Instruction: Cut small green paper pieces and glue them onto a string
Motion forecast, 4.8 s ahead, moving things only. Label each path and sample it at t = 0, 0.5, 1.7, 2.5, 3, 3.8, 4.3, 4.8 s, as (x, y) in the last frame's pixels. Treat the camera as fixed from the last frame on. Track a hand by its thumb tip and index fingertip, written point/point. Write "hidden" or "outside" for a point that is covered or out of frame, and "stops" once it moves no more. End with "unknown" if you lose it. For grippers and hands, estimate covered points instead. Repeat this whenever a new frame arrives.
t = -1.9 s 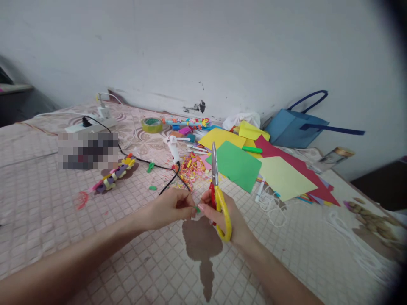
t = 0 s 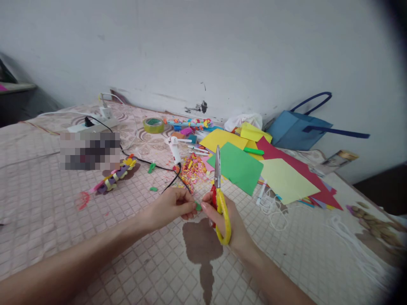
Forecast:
scissors with yellow and red handles: (219, 196) (212, 203) (204, 212) stops
small green paper cutout: (198, 207) (191, 181) (182, 171) (180, 170) stops
left hand: (201, 207)/(194, 211) (191, 181)/(186, 187) (181, 171)/(179, 175) stops
right hand: (201, 204)/(205, 205) (204, 201)/(202, 211) (192, 215)/(201, 222) stops

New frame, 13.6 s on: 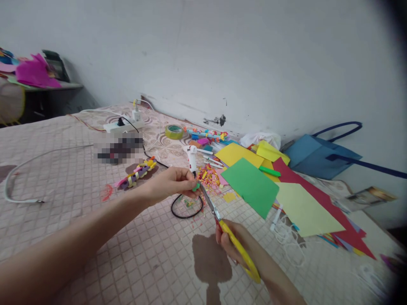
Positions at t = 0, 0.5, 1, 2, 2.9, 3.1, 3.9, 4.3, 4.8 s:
scissors with yellow and red handles: (225, 227) (226, 229) (225, 229) (249, 196) stops
small green paper cutout: (196, 186) (196, 187) (196, 187) (205, 197) (206, 199) (207, 200) (204, 205) (228, 194) (219, 202)
left hand: (200, 185)/(194, 187) (200, 185)/(194, 187) (200, 185)/(194, 187) (209, 194)/(202, 198) (213, 201)/(205, 201) (212, 200)/(205, 202) (208, 207)/(204, 203) (178, 191)/(178, 190) (168, 184)/(169, 186)
right hand: (217, 233)/(219, 245) (216, 234)/(218, 243) (212, 234)/(221, 244) (251, 199)/(255, 194) (209, 202)/(207, 208) (208, 202)/(209, 209) (210, 202)/(209, 211) (231, 195)/(232, 200) (223, 203)/(223, 208)

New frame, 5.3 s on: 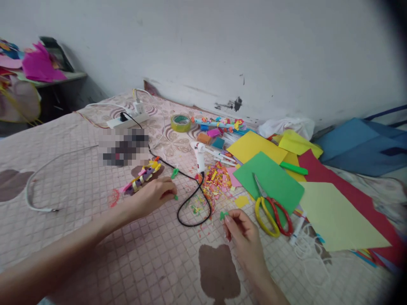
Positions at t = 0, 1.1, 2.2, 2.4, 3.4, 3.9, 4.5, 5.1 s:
small green paper cutout: (223, 216) (225, 212) (214, 203) (213, 204) (219, 214) (221, 217) (207, 230) (183, 250)
small green paper piece: (176, 197) (207, 195) (213, 203) (212, 204) hidden hidden hidden hidden
white string with green paper leaves: (175, 173) (175, 173) (175, 173) (175, 173) (175, 173) (175, 173) (169, 234) (169, 230)
left hand: (174, 195)/(175, 199) (207, 198)/(207, 195) (210, 201)/(210, 201) (210, 205)/(210, 205) unknown
right hand: (226, 217)/(226, 223) (227, 212)/(226, 218) (217, 206)/(217, 210) (217, 206)/(217, 210) (223, 214)/(223, 208) (226, 216)/(226, 213) (211, 231)/(210, 224) (189, 248)/(186, 239)

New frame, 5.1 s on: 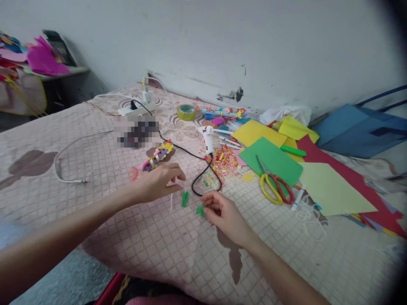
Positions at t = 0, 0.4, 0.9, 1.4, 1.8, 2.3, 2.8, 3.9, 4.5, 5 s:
small green paper cutout: (200, 211) (199, 210) (199, 210) (199, 210) (199, 206) (190, 173) (186, 171) (187, 166) (186, 169) (187, 170)
left hand: (181, 184)/(183, 184) (180, 183)/(180, 186) (179, 177)/(184, 179) (179, 163)/(184, 164) (188, 173)/(189, 175) (188, 173)/(186, 174) (187, 169)/(185, 173) (187, 167)/(184, 172) (188, 170)/(185, 173) (186, 171)/(185, 172)
right hand: (205, 210)/(201, 203) (200, 191)/(198, 187) (186, 195)/(187, 185) (204, 192)/(202, 193) (204, 207)/(206, 207) (193, 175)/(193, 173) (189, 170)/(189, 168) (187, 169)/(191, 171) (188, 168)/(191, 170) (188, 172)/(190, 174)

